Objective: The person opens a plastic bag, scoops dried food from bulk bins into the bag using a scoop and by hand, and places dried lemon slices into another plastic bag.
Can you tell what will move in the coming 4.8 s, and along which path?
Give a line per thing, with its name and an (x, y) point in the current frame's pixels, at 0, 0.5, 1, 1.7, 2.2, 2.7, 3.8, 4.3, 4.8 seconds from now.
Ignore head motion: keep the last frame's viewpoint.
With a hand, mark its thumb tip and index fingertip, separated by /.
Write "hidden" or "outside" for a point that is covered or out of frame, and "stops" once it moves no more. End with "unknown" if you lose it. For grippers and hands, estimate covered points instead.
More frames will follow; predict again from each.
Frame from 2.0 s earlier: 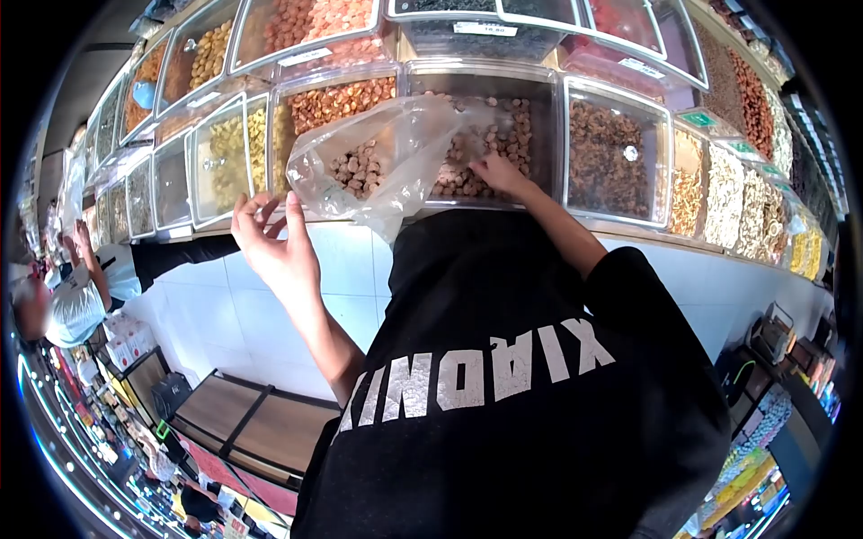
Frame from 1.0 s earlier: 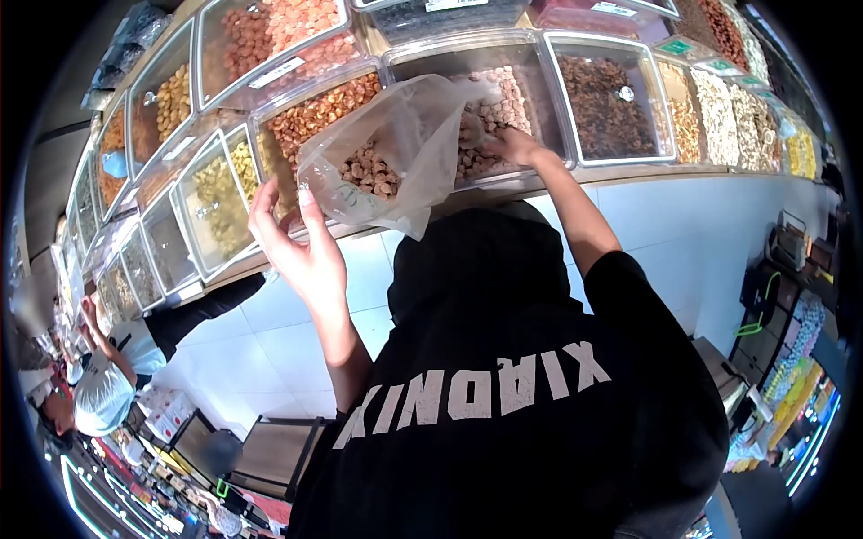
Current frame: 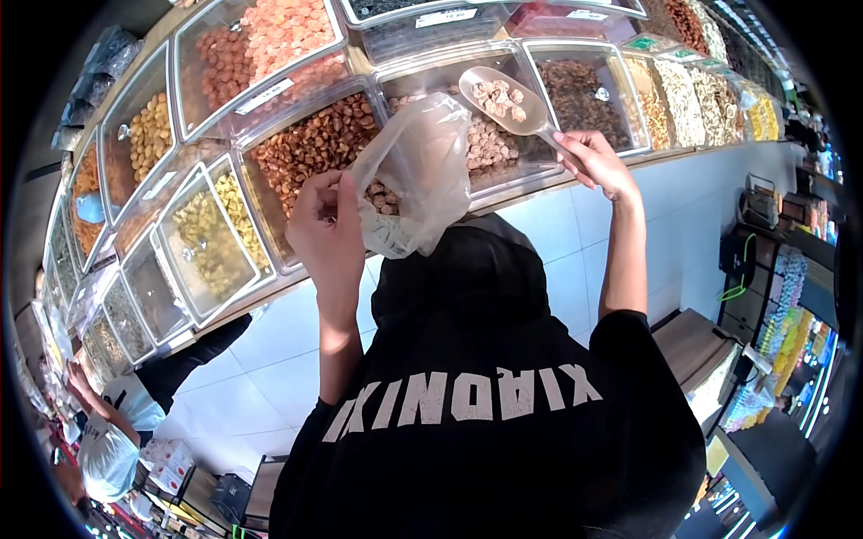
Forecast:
clear plastic bag of dried fruit: (411, 178) (402, 178) (389, 180) (382, 172) (386, 171) (384, 173) (384, 170) (390, 170) (383, 179)
clear plastic scoop: (510, 105) (418, 185) (526, 117) (485, 111) (490, 155) (491, 137) (463, 133) (516, 113) (417, 171)
left hand: (348, 178)/(344, 177) (319, 163)/(331, 167) (302, 187)/(315, 186) (270, 175)/(284, 171) (311, 171)/(313, 186) (327, 182)/(331, 201) (308, 183)/(320, 205) (315, 178)/(330, 202) (315, 183)/(327, 206)
right hand: (555, 133)/(566, 161) (489, 211)/(505, 209) (553, 143)/(568, 138) (518, 127)/(523, 125) (520, 171)/(524, 170) (515, 154)/(518, 145) (479, 135)/(490, 154) (582, 128)/(584, 151) (486, 177)/(507, 188)

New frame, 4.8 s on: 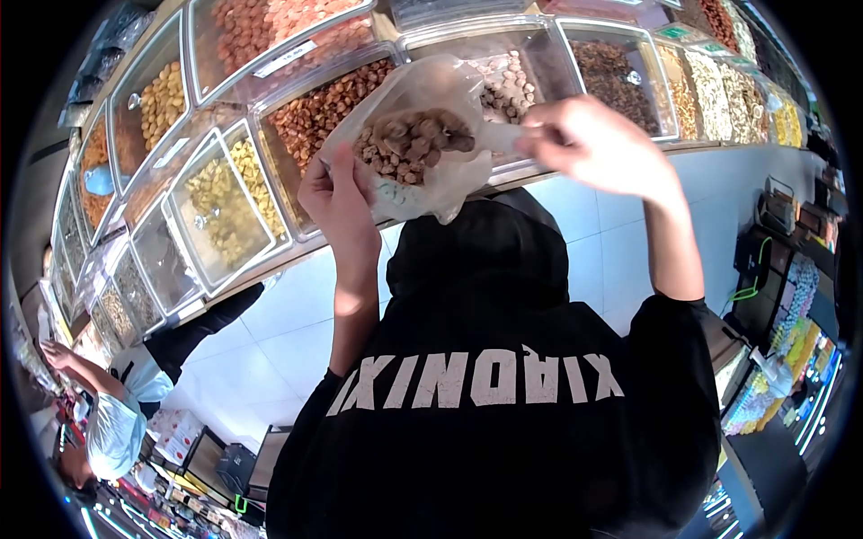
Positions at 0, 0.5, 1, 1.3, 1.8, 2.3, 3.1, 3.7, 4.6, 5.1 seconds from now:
clear plastic bag of dried fruit: (415, 141) (399, 138) (388, 130) (389, 130) (385, 132) (387, 131) (395, 131) (396, 130) (381, 128) (389, 128)
clear plastic scoop: (452, 135) (545, 55) (506, 72) (503, 113) (512, 86) (522, 113) (465, 111) (540, 74) (532, 68) (493, 109)
left hand: (341, 143)/(354, 168) (323, 150)/(335, 172) (297, 153)/(310, 162) (296, 150)/(311, 153) (294, 153)/(306, 160) (296, 145)/(309, 168) (302, 150)/(316, 170) (316, 137)/(330, 164) (282, 155)/(299, 161) (289, 154)/(302, 157)
right hand: (526, 146)/(545, 160) (616, 88)/(622, 96) (532, 96)/(537, 93) (535, 124)/(545, 121) (544, 106)/(547, 106) (538, 118)/(551, 112) (476, 109)/(475, 128) (624, 106)/(607, 125) (561, 82)/(572, 81) (519, 125)/(540, 128)

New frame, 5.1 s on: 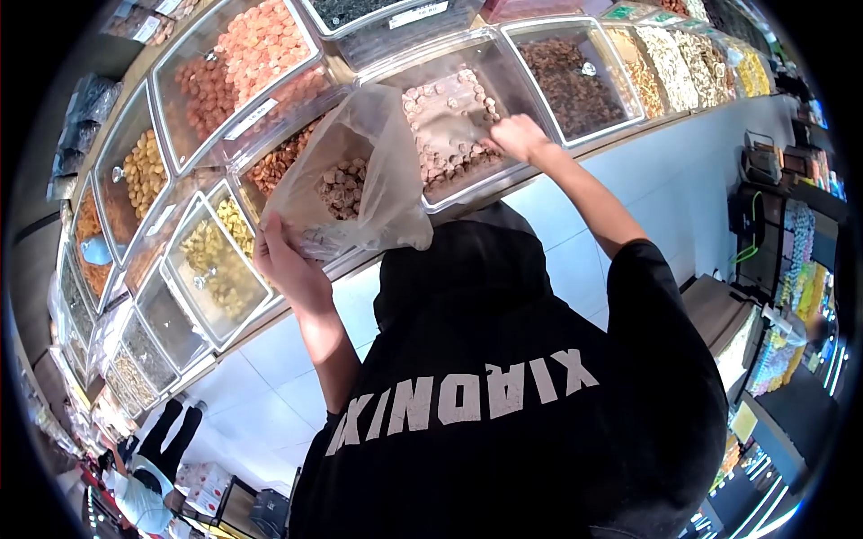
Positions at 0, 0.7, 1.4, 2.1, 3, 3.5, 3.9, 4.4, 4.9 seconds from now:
clear plastic bag of dried fruit: (353, 175) (352, 187) (355, 178) (352, 177) (356, 172) (369, 173) (369, 176) (354, 193) (336, 206)
clear plastic scoop: (456, 131) (466, 126) (461, 145) (495, 128) (428, 137) (437, 142) (474, 103) (402, 147) (399, 102)
left hand: (267, 215)/(280, 216) (274, 227)/(287, 237) (281, 205)/(293, 215) (279, 213)/(292, 223) (286, 203)/(296, 195) (298, 209)/(309, 214) (299, 197)/(310, 215) (293, 200)/(309, 225) (274, 226)/(293, 240)
right hand: (483, 142)/(504, 140) (510, 137)/(507, 128) (496, 149)/(493, 151) (513, 132)/(520, 128) (426, 144)/(430, 155) (441, 135)/(457, 146) (518, 115)/(528, 128) (457, 132)/(484, 138) (463, 98)/(480, 89)

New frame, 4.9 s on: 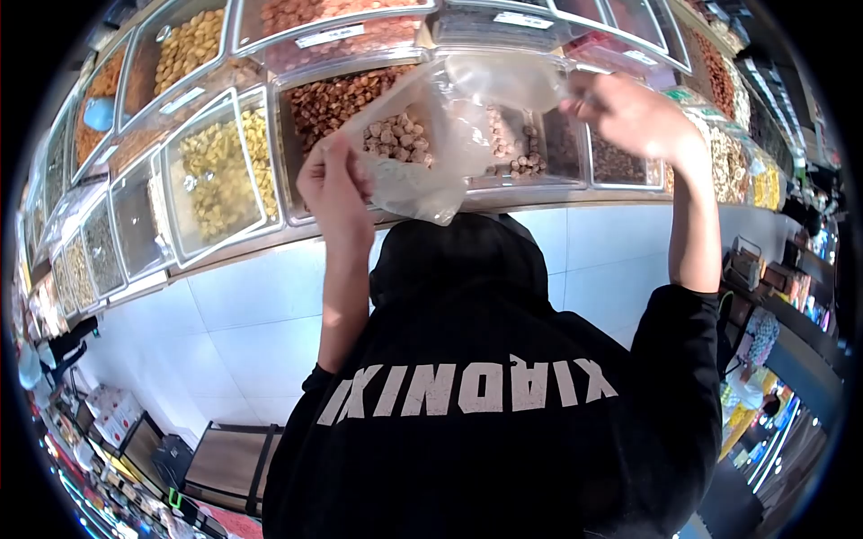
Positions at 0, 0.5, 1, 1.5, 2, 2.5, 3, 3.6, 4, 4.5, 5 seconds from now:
clear plastic bag of dried fruit: (411, 143) (399, 124) (402, 119) (390, 109) (392, 107) (401, 118) (419, 128) (416, 161) (417, 153) (465, 143) (482, 156)
clear plastic scoop: (510, 81) (528, 99) (478, 121) (486, 141) (508, 134) (478, 151) (532, 99) (466, 97) (504, 121) (474, 132) (482, 136)
left hand: (335, 135)/(349, 158) (293, 124)/(304, 136) (310, 129)/(318, 148) (310, 125)/(321, 146) (308, 116)/(316, 128) (321, 128)/(330, 146) (351, 128)/(352, 156) (363, 162)/(370, 189) (347, 183)/(356, 209) (410, 194)/(419, 214) (460, 160)/(471, 183)
right hand: (572, 105)/(579, 105) (549, 122)/(553, 118) (512, 139)/(514, 131) (520, 158)/(525, 157) (536, 149)/(537, 144) (502, 154)/(501, 167) (586, 118)/(581, 135) (511, 127)/(545, 137) (531, 144)/(532, 146) (489, 161)/(492, 117) (403, 132)/(396, 125)

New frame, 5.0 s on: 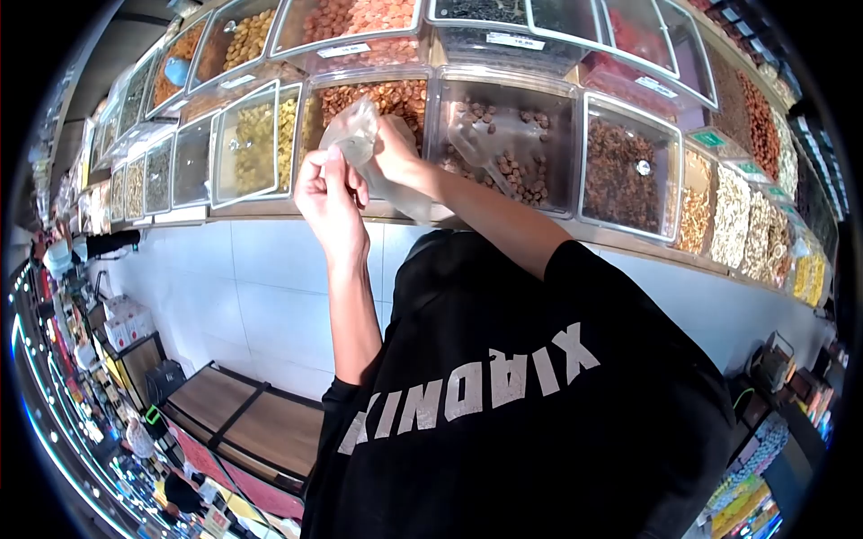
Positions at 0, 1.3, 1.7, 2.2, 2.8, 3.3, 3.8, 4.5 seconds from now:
clear plastic bag of dried fruit: (378, 151) (692, 163) (678, 174) (656, 173) (669, 177) stops
clear bin lid with knob: (245, 144) (245, 144) (245, 144) (245, 144) (245, 144) (248, 146) (325, 151) (513, 137)
left hand: (331, 149)/(343, 167) (600, 231)/(615, 199) (596, 228)/(614, 199) (574, 239)/(590, 204) (223, 194)/(213, 198) (211, 178)/(209, 182) (252, 137)/(269, 139) (526, 136)/(520, 125)
right hand: (342, 132)/(343, 126) (728, 140)/(718, 138) (710, 143)/(709, 138) (654, 163)/(693, 150) (415, 139)/(416, 134) (257, 146)/(261, 146) (375, 162)/(369, 157) (577, 166)/(563, 156)

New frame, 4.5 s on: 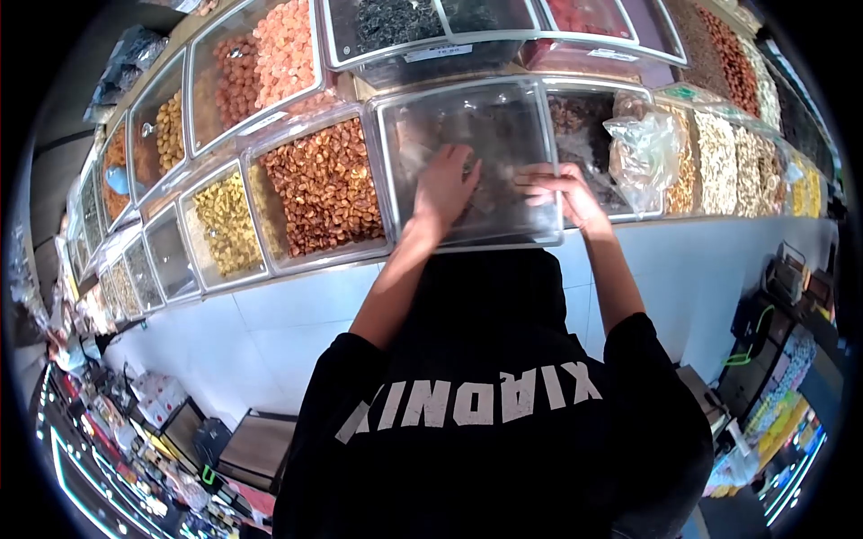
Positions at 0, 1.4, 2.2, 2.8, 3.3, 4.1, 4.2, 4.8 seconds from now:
left hand: (478, 165)/(469, 152) (443, 152)/(426, 121) (443, 216)/(421, 182) (438, 215)/(420, 182) (441, 216)/(421, 182) (444, 212)/(429, 177) (443, 212)/(429, 177) (439, 216)/(423, 182)
right hand: (541, 181)/(524, 170) (453, 165)/(456, 127) (451, 219)/(470, 179) (563, 41)/(542, 41) (537, 59)/(525, 72) (492, 195)/(490, 170) (496, 204)/(493, 182) (497, 207)/(498, 183)

